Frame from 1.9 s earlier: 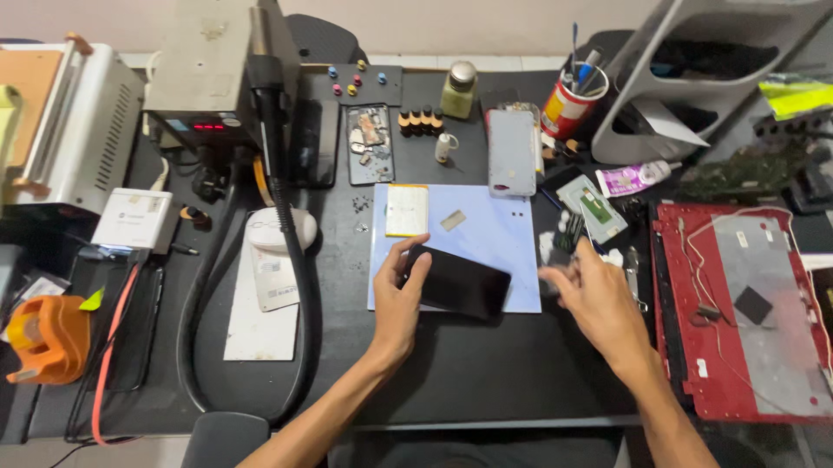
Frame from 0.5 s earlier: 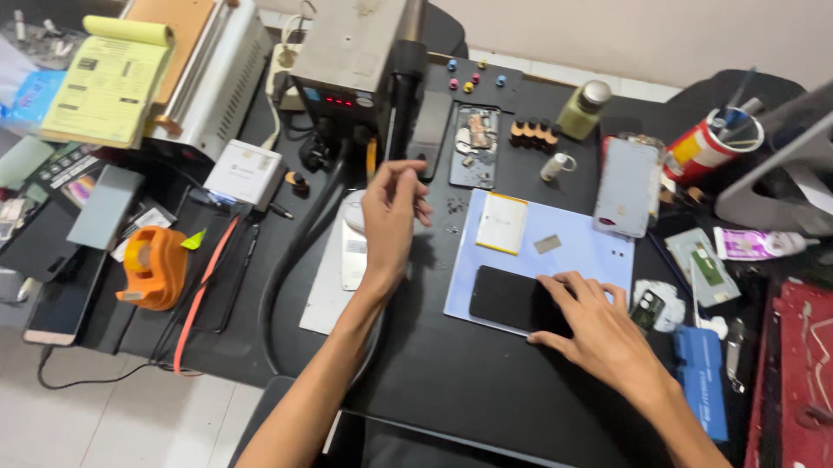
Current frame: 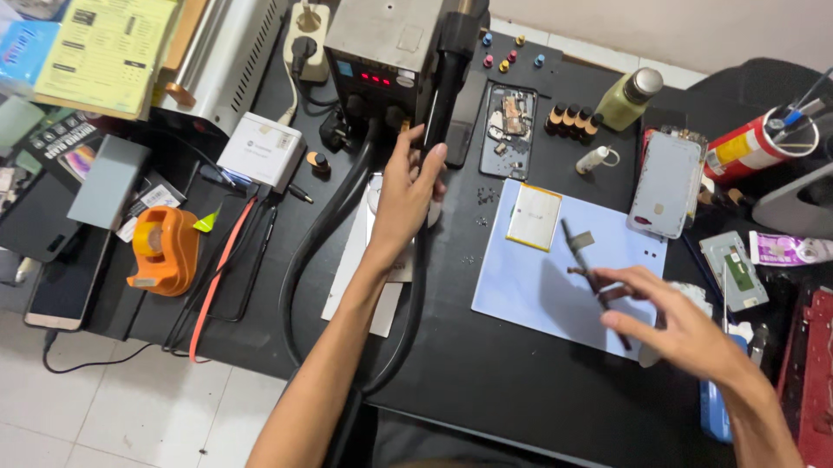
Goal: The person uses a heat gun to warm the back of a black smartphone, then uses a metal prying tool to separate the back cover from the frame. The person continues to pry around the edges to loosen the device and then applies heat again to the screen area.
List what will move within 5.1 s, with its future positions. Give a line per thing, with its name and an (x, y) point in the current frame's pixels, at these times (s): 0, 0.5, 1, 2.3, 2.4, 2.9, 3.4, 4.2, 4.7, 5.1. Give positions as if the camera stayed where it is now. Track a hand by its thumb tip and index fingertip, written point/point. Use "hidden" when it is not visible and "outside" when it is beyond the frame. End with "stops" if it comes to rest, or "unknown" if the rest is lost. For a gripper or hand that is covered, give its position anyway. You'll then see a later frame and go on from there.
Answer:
black smartphone: (595, 283) (552, 299) (561, 304) (723, 391) stops
black heat gun with hose: (450, 72) (456, 73) (672, 114) outside outside (702, 262) (622, 241) (601, 237) (607, 241) (588, 225)
left hand: (442, 148)/(436, 129) (450, 136)/(449, 125) (597, 195)/(594, 142) (566, 289)/(655, 225) (599, 293)/(701, 252) (686, 313)/(732, 206) (655, 248)/(645, 188) (629, 248)/(629, 217) (630, 266)/(630, 239) (611, 246)/(610, 220)
right hand: (603, 320)/(592, 275) (560, 338)/(577, 273) (560, 341)/(582, 277) outside outside (704, 269)/(692, 202) (683, 282)/(595, 250) (755, 355)/(681, 385) (652, 366)/(646, 370) (654, 363)/(643, 367)

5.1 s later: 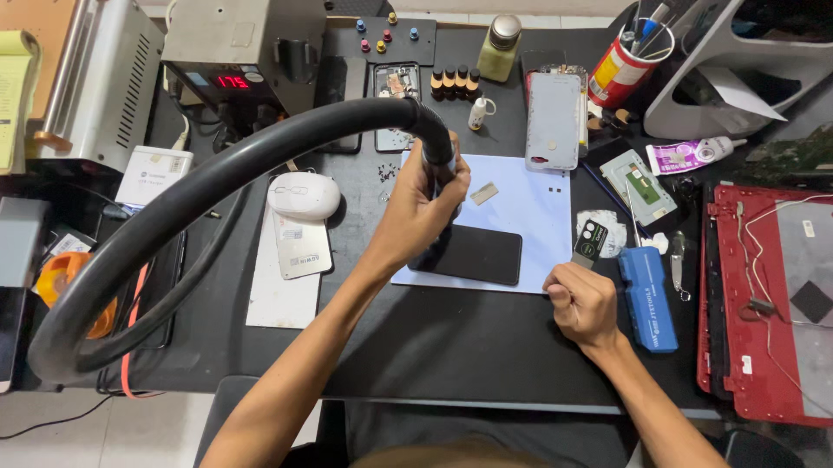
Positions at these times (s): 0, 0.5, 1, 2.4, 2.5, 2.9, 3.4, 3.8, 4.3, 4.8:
black heat gun with hose: (440, 166) (393, 173) (396, 193) (458, 225) (464, 228) (478, 232) (455, 221) (435, 216) (406, 203) (389, 185)
left hand: (468, 181)/(460, 156) (423, 186)/(411, 164) (424, 213)/(415, 196) (486, 260)/(475, 248) (492, 261)/(479, 249) (505, 261)/(493, 252) (483, 256)/(471, 241) (458, 253)/(449, 234) (433, 239)/(420, 224) (419, 214)/(408, 197)

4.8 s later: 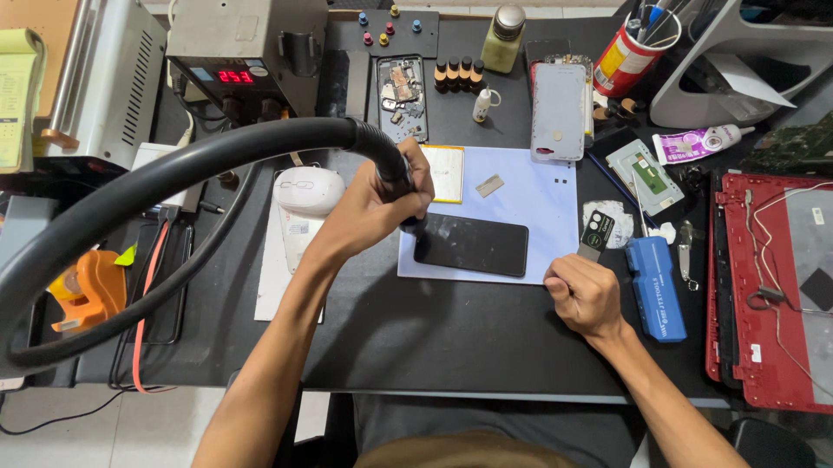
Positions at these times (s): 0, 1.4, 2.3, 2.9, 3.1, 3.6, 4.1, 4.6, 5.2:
black heat gun with hose: (394, 175) (468, 163) (494, 177) (460, 159) (453, 158) (422, 162) (401, 178) (409, 193) (420, 209)
left hand: (426, 205)/(414, 188) (498, 185)/(485, 176) (522, 203)/(513, 190) (490, 181)/(480, 171) (483, 181)/(473, 170) (447, 186)/(439, 168) (430, 200)/(417, 187) (436, 224)/(430, 204) (449, 241)/(440, 226)

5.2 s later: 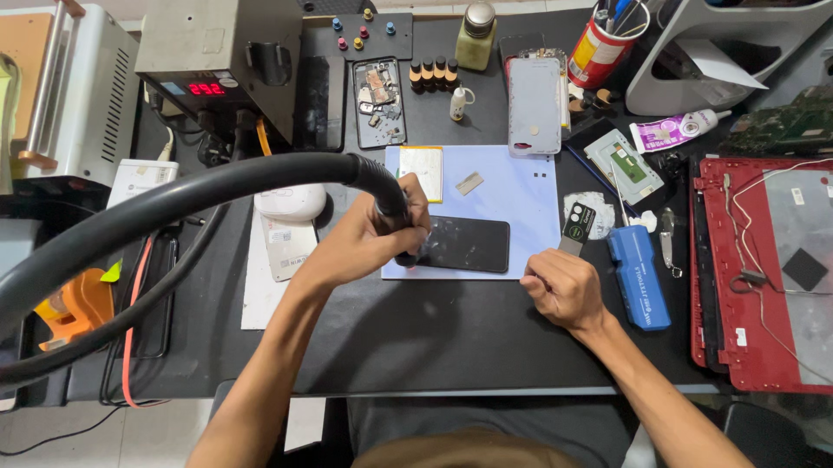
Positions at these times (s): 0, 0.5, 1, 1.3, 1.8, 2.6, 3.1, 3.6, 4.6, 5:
black heat gun with hose: (392, 211) (420, 219) (436, 222) (445, 224) (467, 225) (505, 230) (466, 222) (409, 218) (370, 195) (367, 183)
left hand: (423, 241)/(413, 226) (449, 246)/(439, 234) (465, 250)/(454, 240) (477, 250)/(465, 241) (496, 253)/(482, 246) (534, 256)/(519, 249) (496, 254)/(484, 245) (442, 245)/(427, 232) (404, 223)/(392, 206) (403, 204)/(385, 192)

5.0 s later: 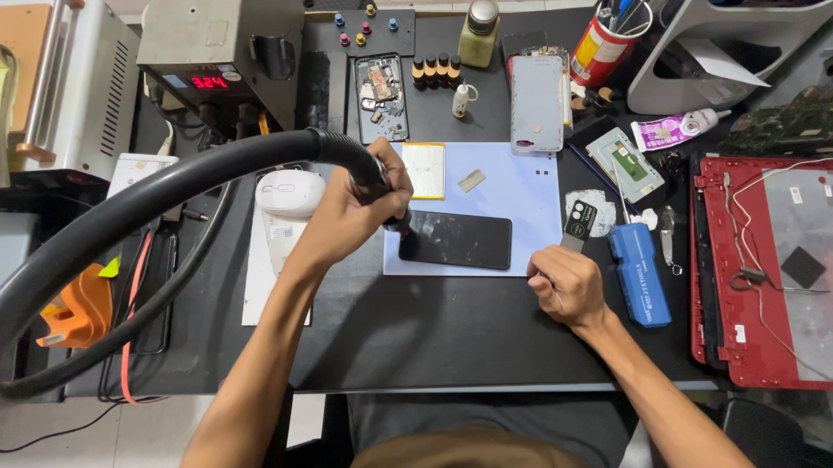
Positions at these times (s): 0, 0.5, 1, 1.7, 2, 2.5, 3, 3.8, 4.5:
black heat gun with hose: (371, 178) (382, 159) (415, 162) (475, 157) (503, 156) (529, 153) (492, 154) (393, 162) (373, 191)
left hand: (407, 200)/(389, 187) (412, 181)/(397, 167) (445, 179)/(431, 168) (499, 188)/(491, 174) (526, 191)/(520, 171) (555, 188)/(545, 175) (520, 190)/(511, 173) (423, 181)/(409, 166) (409, 207)/(390, 194)

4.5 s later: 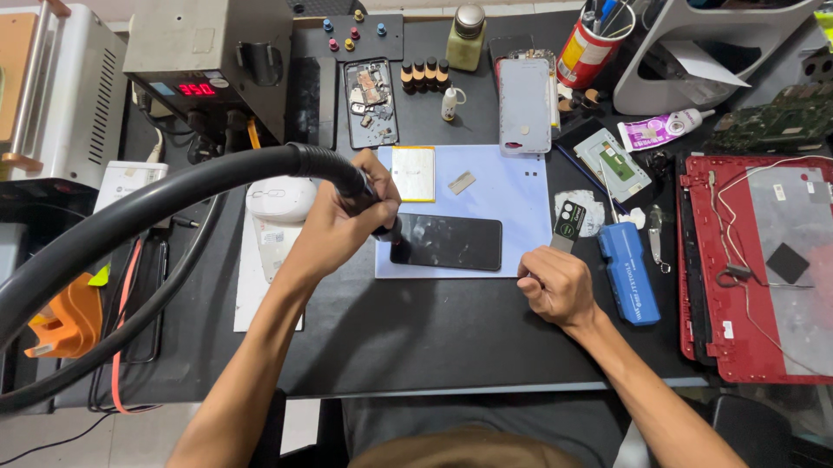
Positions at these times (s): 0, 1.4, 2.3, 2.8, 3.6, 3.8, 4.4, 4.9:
black heat gun with hose: (361, 195) (421, 222) (502, 224) (523, 227) (456, 231) (430, 229) (371, 224) (361, 199)
left hand: (397, 210)/(378, 197) (451, 247)/(438, 234) (528, 254)/(519, 244) (545, 258)/(538, 248) (485, 259)/(476, 249) (463, 256)/(449, 246) (408, 238)/(388, 227) (399, 216)/(382, 202)
right hand: (516, 280)/(532, 279) (518, 279)/(532, 279) (545, 268)/(542, 271) stops

